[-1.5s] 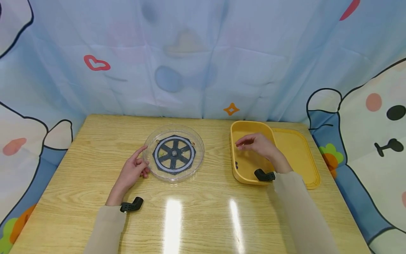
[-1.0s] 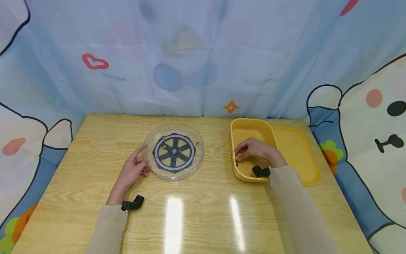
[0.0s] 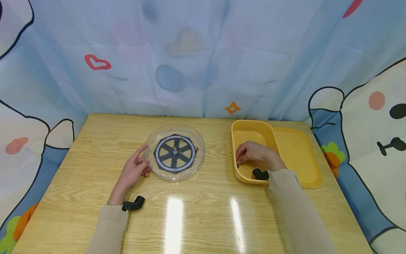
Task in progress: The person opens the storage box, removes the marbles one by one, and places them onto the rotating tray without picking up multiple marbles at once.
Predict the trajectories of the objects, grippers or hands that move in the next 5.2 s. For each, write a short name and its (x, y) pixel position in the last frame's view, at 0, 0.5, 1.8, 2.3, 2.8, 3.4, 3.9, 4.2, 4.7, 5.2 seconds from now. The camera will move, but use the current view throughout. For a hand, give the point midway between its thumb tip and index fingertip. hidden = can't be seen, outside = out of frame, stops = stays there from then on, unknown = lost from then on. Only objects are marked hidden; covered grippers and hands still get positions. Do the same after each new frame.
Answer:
blue marble: (238, 162) (237, 155) (215, 142) (191, 152) (188, 161) (181, 174) stops
right hand: (246, 160) (247, 154) (225, 142) (202, 152) (197, 157) (205, 152) (231, 140) (247, 139) (256, 147) (250, 161)

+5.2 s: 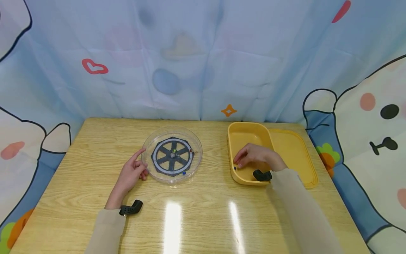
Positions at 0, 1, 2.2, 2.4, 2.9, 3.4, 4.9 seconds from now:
blue marble: (235, 168) (235, 168) (236, 153) (232, 151) (212, 151) (190, 156) (164, 175)
right hand: (246, 163) (245, 165) (247, 152) (244, 151) (223, 151) (203, 156) (231, 146)

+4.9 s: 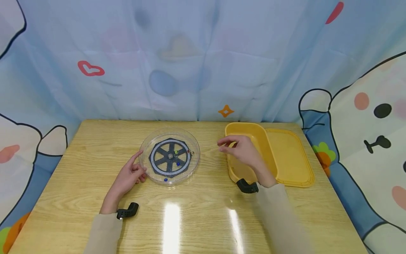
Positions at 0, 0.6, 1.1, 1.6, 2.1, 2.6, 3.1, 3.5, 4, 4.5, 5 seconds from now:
yellow-green glass marble: hidden hidden hidden hidden (233, 162) (227, 150) (206, 146) (188, 155) (184, 165) (161, 173) (161, 173)
right hand: (229, 146) (244, 145) (243, 166) (243, 166) (244, 161) (238, 148) (219, 147) (200, 157) (194, 162) (204, 155) (231, 141)

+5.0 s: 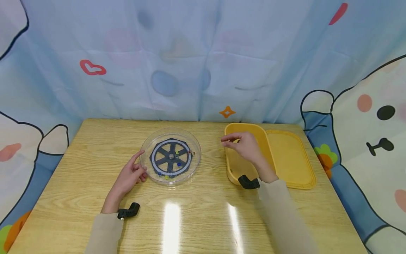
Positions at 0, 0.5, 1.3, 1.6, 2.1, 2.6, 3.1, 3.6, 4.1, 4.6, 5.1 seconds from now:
green glass marble: (232, 171) (232, 171) (232, 171) (232, 170) (232, 170) (231, 166) (230, 150) (215, 150) (200, 151) (189, 160) (188, 167)
right hand: (232, 142) (244, 147) (243, 170) (241, 167) (243, 169) (242, 165) (240, 151) (226, 150) (212, 152) (200, 161) (198, 163)

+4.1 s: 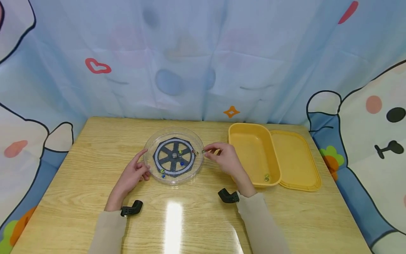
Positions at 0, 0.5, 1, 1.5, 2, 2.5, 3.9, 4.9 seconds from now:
green glass marble: (204, 151) (193, 160) (192, 167) (172, 170) stops
right hand: (215, 151) (203, 160) (201, 163) (217, 155) (245, 147) (257, 157) (253, 154) (241, 154)

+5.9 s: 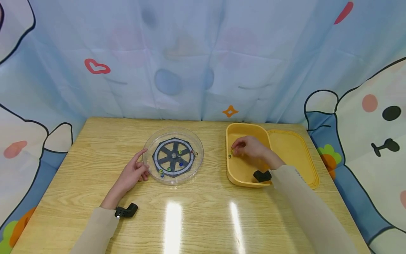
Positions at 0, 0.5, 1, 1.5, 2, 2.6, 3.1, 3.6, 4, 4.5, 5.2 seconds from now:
yellow glass marble: (233, 151) (228, 139) (206, 148) (190, 158) (186, 174) stops
dark glass marble: (230, 156) (230, 156) (230, 156) (230, 156) (230, 156) (230, 156) (230, 156) (230, 156) (230, 156) (229, 153) (230, 142)
right hand: (243, 150) (239, 141) (218, 148) (202, 158) (200, 159) (217, 147) (238, 139) (239, 147) (239, 152) (239, 151) (240, 143)

